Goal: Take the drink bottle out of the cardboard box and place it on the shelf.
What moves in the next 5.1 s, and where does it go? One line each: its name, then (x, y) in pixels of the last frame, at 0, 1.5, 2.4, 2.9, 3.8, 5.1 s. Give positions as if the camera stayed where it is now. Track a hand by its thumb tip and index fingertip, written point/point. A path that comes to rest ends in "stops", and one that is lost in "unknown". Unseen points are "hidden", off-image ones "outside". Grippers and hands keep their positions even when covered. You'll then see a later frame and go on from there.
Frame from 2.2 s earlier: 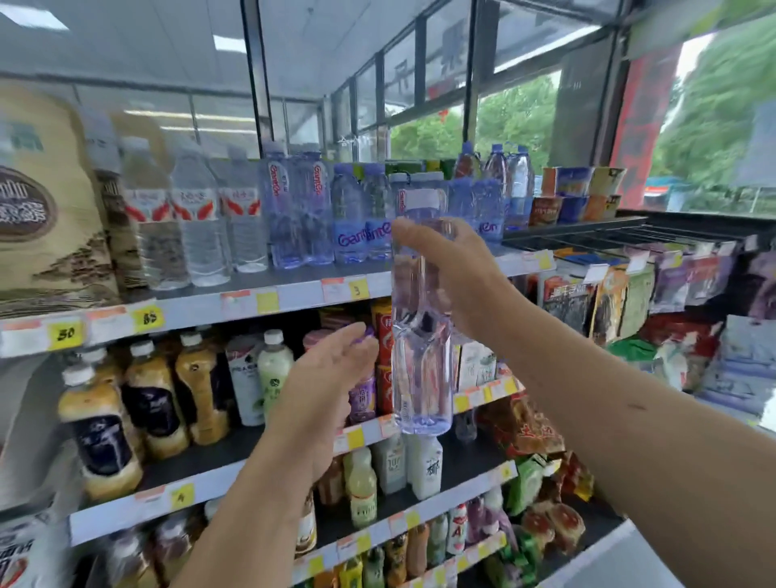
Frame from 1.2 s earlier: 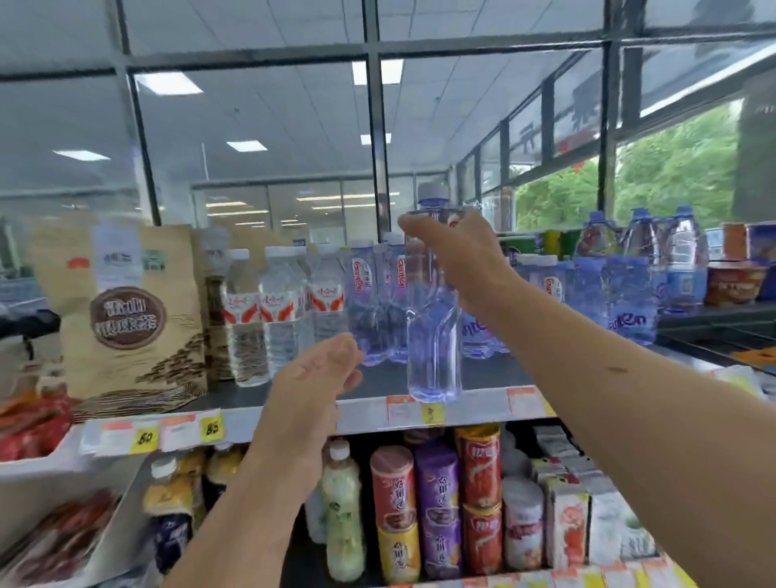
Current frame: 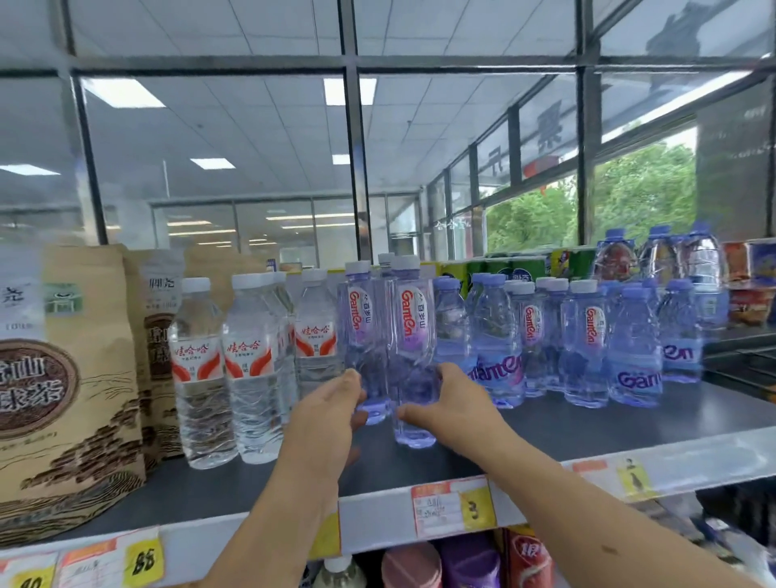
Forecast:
tall blue Ganten water bottle with white cap: (412, 352) (423, 338) stops
left hand: (353, 368)/(367, 373) (431, 456)/(447, 465) outside outside outside unknown
right hand: (396, 408)/(424, 379) (495, 513)/(503, 456) outside outside outside unknown

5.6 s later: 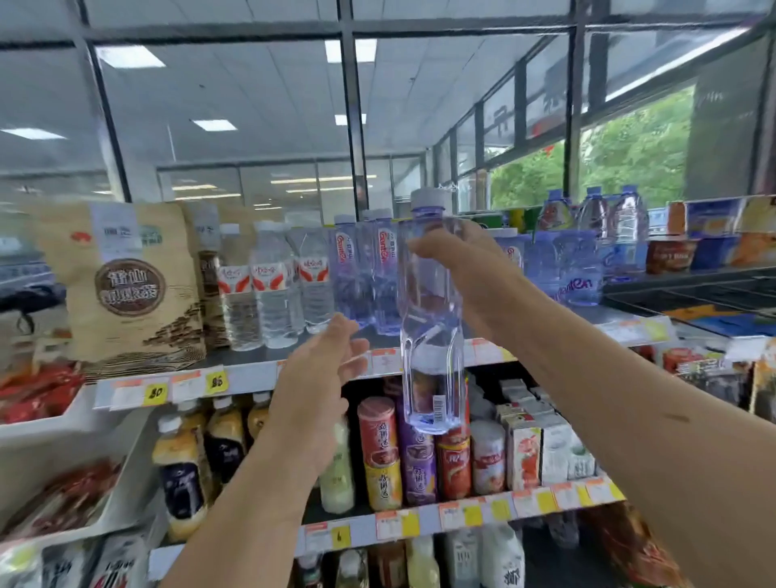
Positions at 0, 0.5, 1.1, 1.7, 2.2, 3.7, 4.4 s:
tall blue Ganten water bottle with white cap: (430, 315) (358, 264) (352, 284) (358, 283) (353, 281) (347, 277) (347, 277)
left hand: (341, 313)/(366, 325) (282, 261)/(309, 275) (299, 270)/(320, 281) (305, 278)/(325, 288) (304, 275)/(323, 284) (336, 302)/(356, 308) outside
right hand: (407, 239)/(421, 229) (317, 210)/(359, 202) (325, 246)/(363, 227) (339, 319)/(360, 308) (344, 320)/(368, 309) (396, 340)/(410, 346) outside

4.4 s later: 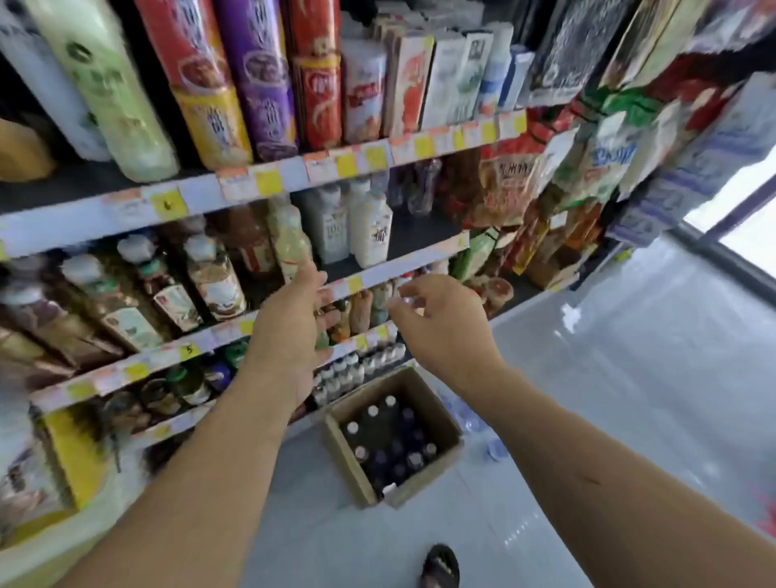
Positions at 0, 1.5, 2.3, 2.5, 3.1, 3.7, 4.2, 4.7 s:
clear Wahaha water bottle with red and white label: (390, 407) (389, 407) (399, 392) (415, 371) (490, 90) hidden hidden hidden
left hand: (311, 260)/(334, 275) (369, 414)/(366, 424) (367, 391)/(368, 399) (367, 368)/(375, 371) (233, 122)/(294, 171) unknown
right hand: (395, 292)/(404, 303) (387, 415)/(391, 399) (394, 387)/(401, 383) (406, 362)/(414, 359) outside/(471, 10) unknown

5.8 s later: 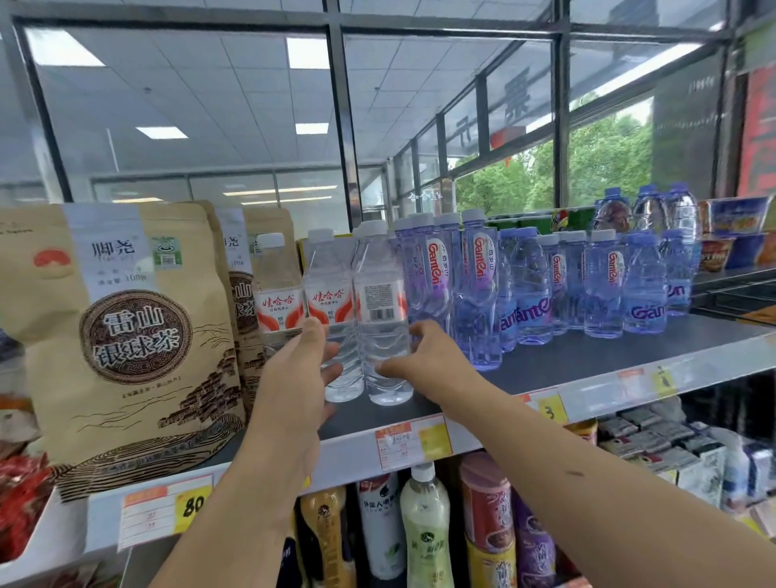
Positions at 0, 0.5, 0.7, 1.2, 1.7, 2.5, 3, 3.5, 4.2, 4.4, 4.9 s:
left hand: (312, 315)/(332, 322) (316, 314)/(339, 319) (311, 314)/(336, 321) (309, 323)/(333, 336) (340, 320)/(350, 323) outside outside outside outside outside outside
right hand: (374, 368)/(405, 332) (362, 356)/(411, 334) (373, 352)/(412, 336) (366, 347)/(394, 327) (392, 357)/(400, 353) outside outside outside outside outside outside

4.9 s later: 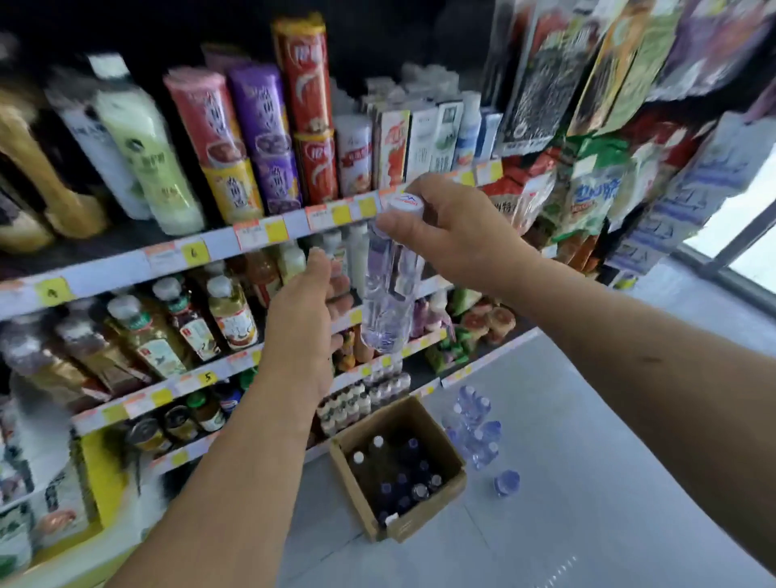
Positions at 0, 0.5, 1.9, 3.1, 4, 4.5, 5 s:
small Ganten water bottle with white cap: (392, 276) outside outside outside outside outside outside
left hand: (315, 248)/(348, 263) outside outside outside outside outside outside
right hand: (380, 210)/(412, 222) outside outside outside outside outside outside

